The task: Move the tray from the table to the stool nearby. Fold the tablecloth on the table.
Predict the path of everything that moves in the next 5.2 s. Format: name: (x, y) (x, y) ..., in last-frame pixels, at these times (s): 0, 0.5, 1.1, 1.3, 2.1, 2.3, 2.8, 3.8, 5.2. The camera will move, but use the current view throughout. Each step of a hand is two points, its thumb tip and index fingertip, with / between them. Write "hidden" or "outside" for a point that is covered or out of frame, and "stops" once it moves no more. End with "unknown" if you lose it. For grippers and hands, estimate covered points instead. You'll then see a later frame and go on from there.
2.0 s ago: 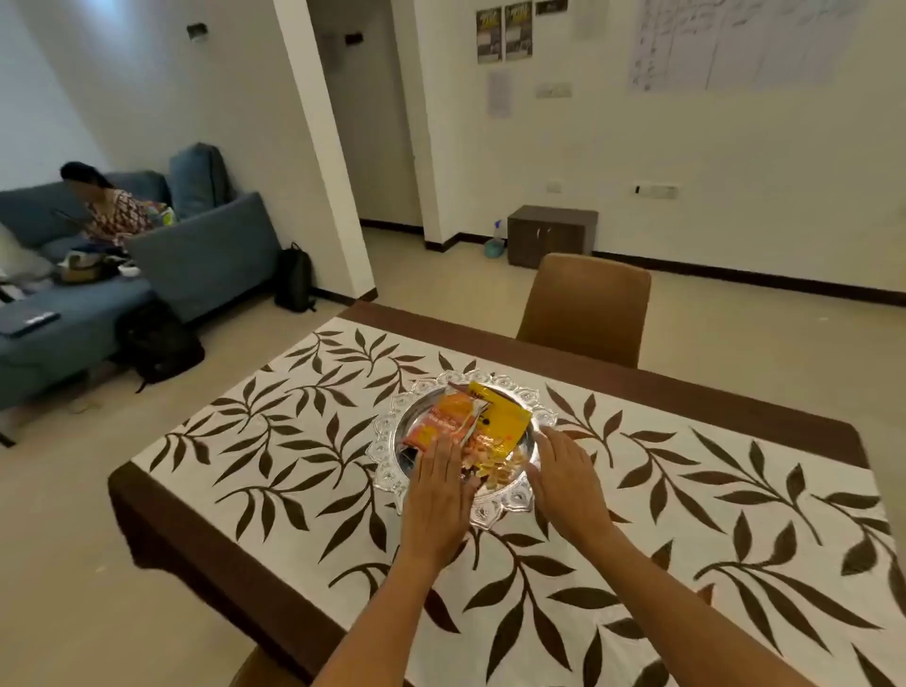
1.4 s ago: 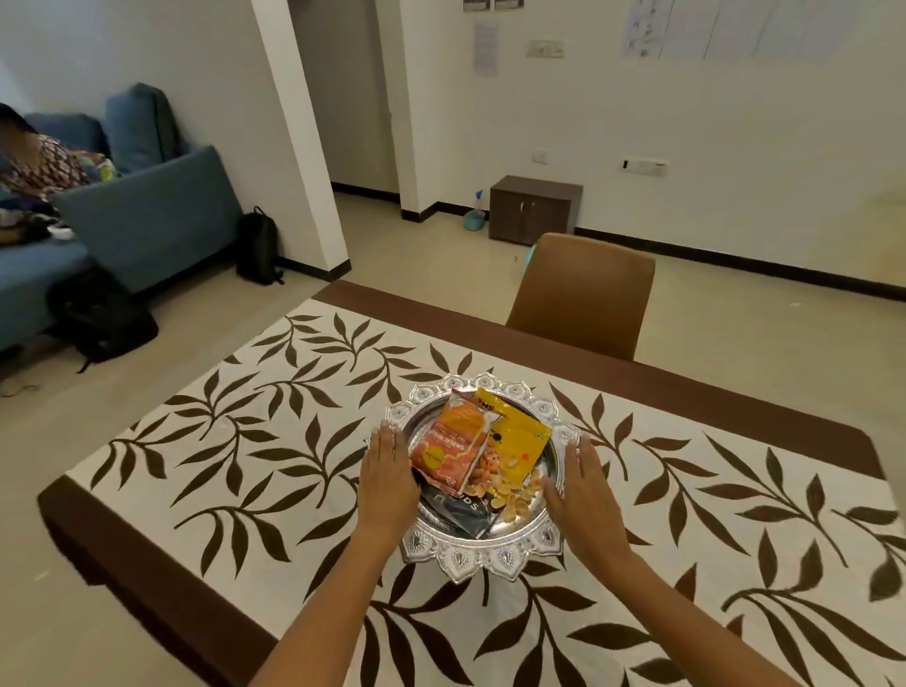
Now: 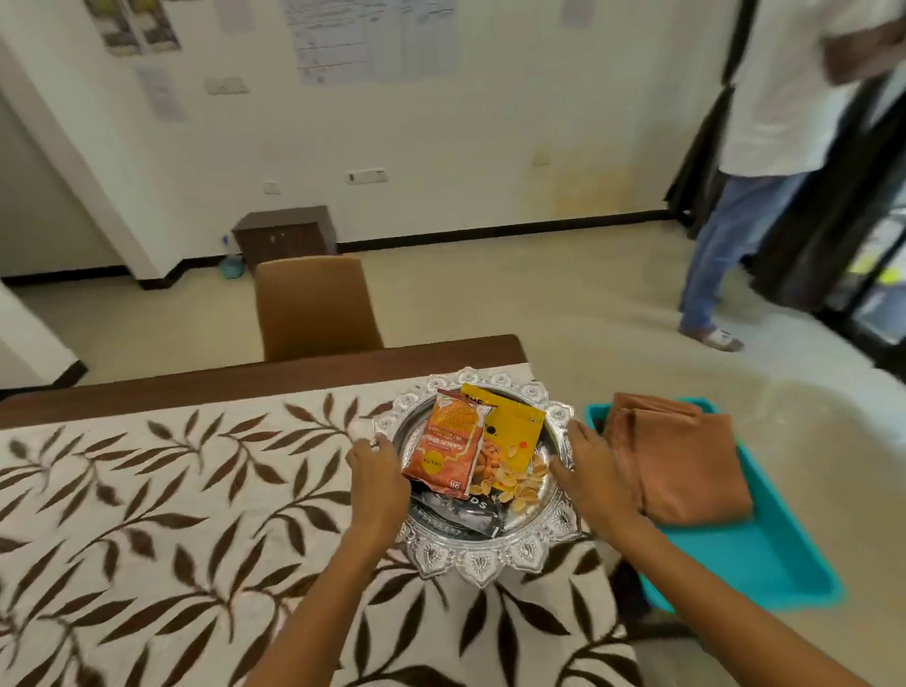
ornate silver tray with snack packets: (477, 472) (723, 498) (726, 529) (723, 522) (722, 548) (721, 547) (719, 538) stops
brown and white leaf-patterned tablecloth: (255, 524) (255, 524) (255, 524) (255, 524) (255, 524) (255, 524) (255, 524) (257, 574) (255, 575)
left hand: (373, 477)/(381, 450) (633, 470)/(634, 450) (662, 500)/(656, 483) (666, 494)/(656, 479) (668, 546)/(656, 510) (671, 546)/(658, 509) (675, 529)/(670, 498) outside/(542, 637) (315, 514)/(306, 496)
right hand: (551, 454)/(566, 421) (822, 503)/(840, 471) (806, 533)/(821, 515) (801, 531)/(817, 514) (802, 554)/(809, 532) (806, 547)/(806, 527) (768, 535)/(766, 506) (567, 642)/(548, 603) (344, 533)/(354, 501)

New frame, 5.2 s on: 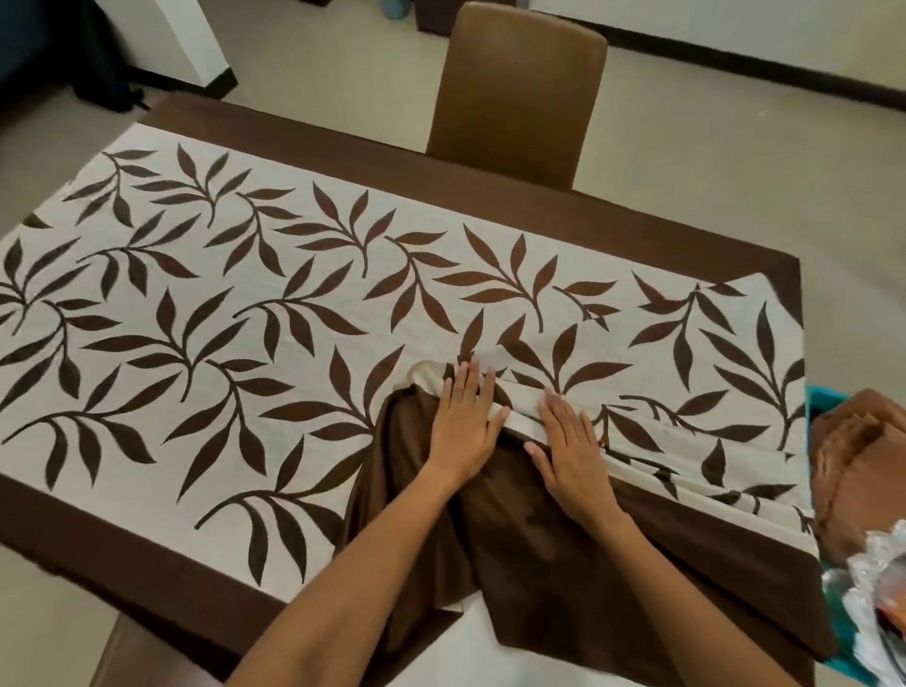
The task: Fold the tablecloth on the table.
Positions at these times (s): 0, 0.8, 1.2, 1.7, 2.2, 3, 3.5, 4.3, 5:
brown and white leaf-patterned tablecloth: (382, 382) (426, 371) (423, 366) (417, 366) (423, 370) (447, 379) (438, 375) (342, 352) (334, 347)
left hand: (504, 401)/(488, 366) (548, 372)/(542, 342) (554, 371)/(544, 338) (564, 382)/(569, 358) (564, 378)/(569, 352) (602, 411)/(604, 383) (578, 385)/(578, 360) (417, 324)/(395, 290) (419, 350)/(421, 336)
right hand: (530, 438)/(542, 400) (648, 331)/(695, 297) (671, 329)/(678, 302) (614, 377)/(628, 339) (632, 327)/(644, 297) (681, 464)/(733, 422) (650, 397)/(691, 356) (458, 313)/(454, 289) (456, 343)/(456, 328)

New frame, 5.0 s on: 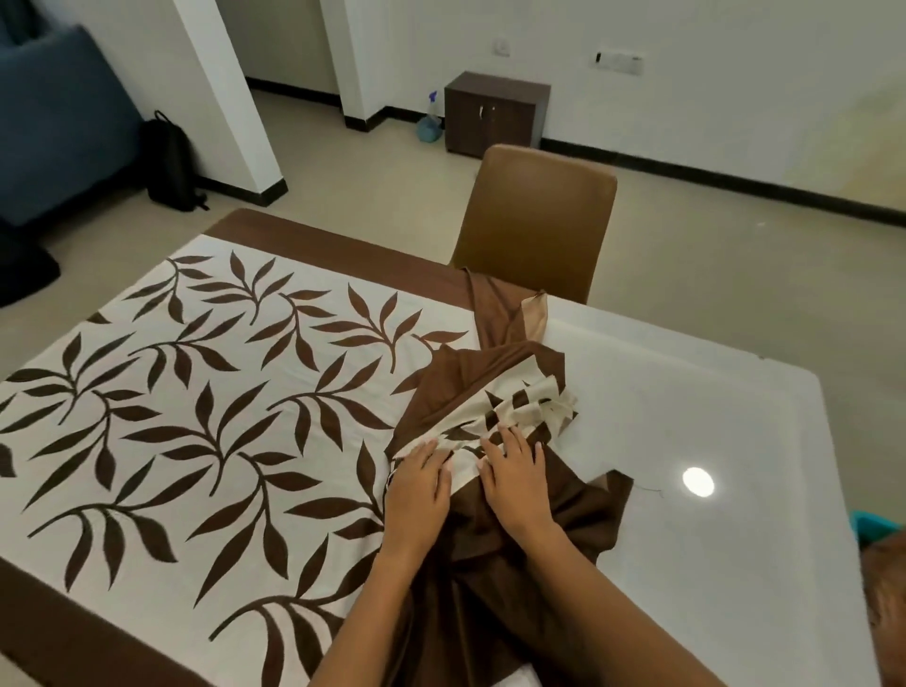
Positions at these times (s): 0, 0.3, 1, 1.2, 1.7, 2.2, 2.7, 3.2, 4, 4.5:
brown and white leaf-patterned tablecloth: (354, 439) (344, 447) (305, 466) (312, 468) (312, 468) (312, 468) (312, 468) (288, 462) (308, 466) (357, 467)
left hand: (446, 462)/(448, 446) (418, 594)/(424, 568) outside unknown
right hand: (482, 454)/(482, 437) (472, 592)/(468, 576) outside outside unknown

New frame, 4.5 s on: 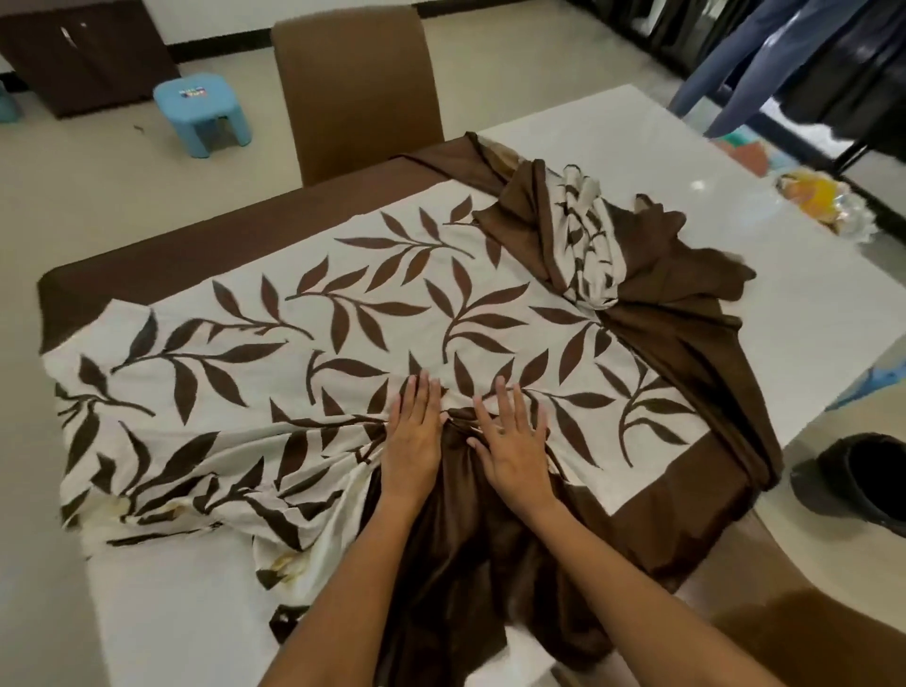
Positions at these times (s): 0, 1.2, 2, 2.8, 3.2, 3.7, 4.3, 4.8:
brown and white leaf-patterned tablecloth: (439, 397) (466, 341) (452, 385) (475, 383) (428, 365) (430, 374) (400, 372) (413, 354)
left hand: (437, 410)/(431, 383) (562, 232)/(546, 207) (536, 311)/(516, 279) (566, 305)/(562, 290) (444, 264)/(422, 256) (519, 272)/(510, 253) (453, 274)/(436, 248) (256, 358)/(230, 349)
right hand: (474, 435)/(481, 395) (558, 250)/(577, 221) (531, 335)/(558, 289) (614, 329)/(624, 303) (497, 254)/(490, 260) (564, 233)/(554, 220) (511, 266)/(512, 259) (289, 368)/(290, 296)

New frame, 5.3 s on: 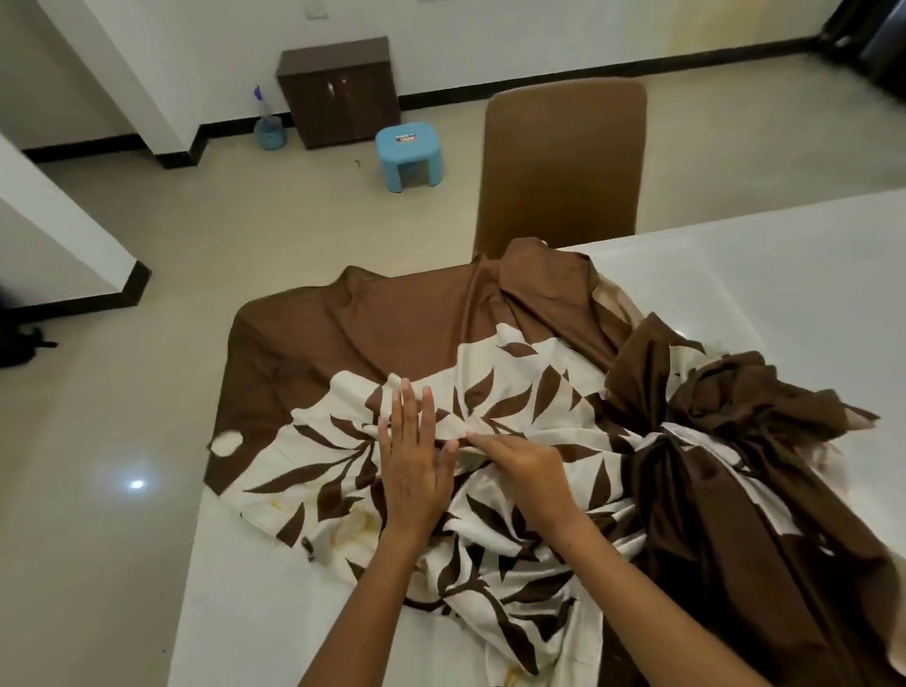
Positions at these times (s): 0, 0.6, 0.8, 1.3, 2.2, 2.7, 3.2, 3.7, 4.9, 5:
brown and white leaf-patterned tablecloth: (552, 460) (635, 492) (622, 490) (613, 475) (754, 538) (749, 540) (734, 552) (729, 547) (693, 503) (685, 508)
left hand: (453, 427)/(426, 388) (769, 446)/(762, 405) (713, 443)/(700, 393) (548, 400)/(526, 368) (809, 455)/(787, 420) (812, 465)/(784, 416) (811, 480)/(792, 447) (816, 480)/(794, 441) (815, 448)/(768, 402) (811, 450)/(755, 399)
right hand: (489, 454)/(468, 430) (800, 430)/(792, 393) (737, 438)/(730, 416) (556, 376)/(589, 319) (838, 497)/(815, 467) (780, 457)/(784, 427) (861, 593)/outside outside (781, 445)/(778, 401) (770, 447)/(767, 404)

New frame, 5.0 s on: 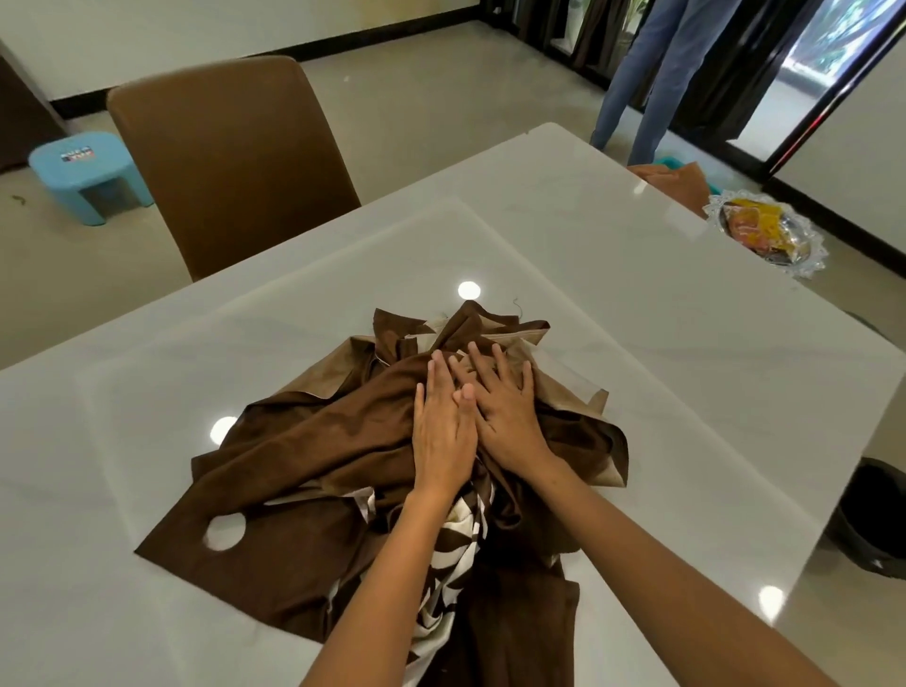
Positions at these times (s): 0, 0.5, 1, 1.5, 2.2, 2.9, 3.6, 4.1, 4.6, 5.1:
brown and white leaf-patterned tablecloth: (411, 482) (414, 498) (417, 528) (418, 469) (397, 428) (400, 430) (458, 416) (483, 460) (519, 679) outside
left hand: (473, 388)/(442, 353) (482, 454)/(461, 404) (492, 467)/(456, 404) (456, 407)/(422, 349) (464, 387)/(443, 352) (305, 455)/(233, 423) (481, 444)/(439, 329) (474, 517)/(477, 375) outside/(514, 570) outside
right hand: (461, 392)/(454, 352) (478, 384)/(464, 354) outside/(502, 571) (517, 417)/(511, 405) (470, 419)/(490, 315) (467, 456)/(460, 349) (475, 460)/(473, 327) (490, 502)/(478, 380) outside/(525, 558) outside

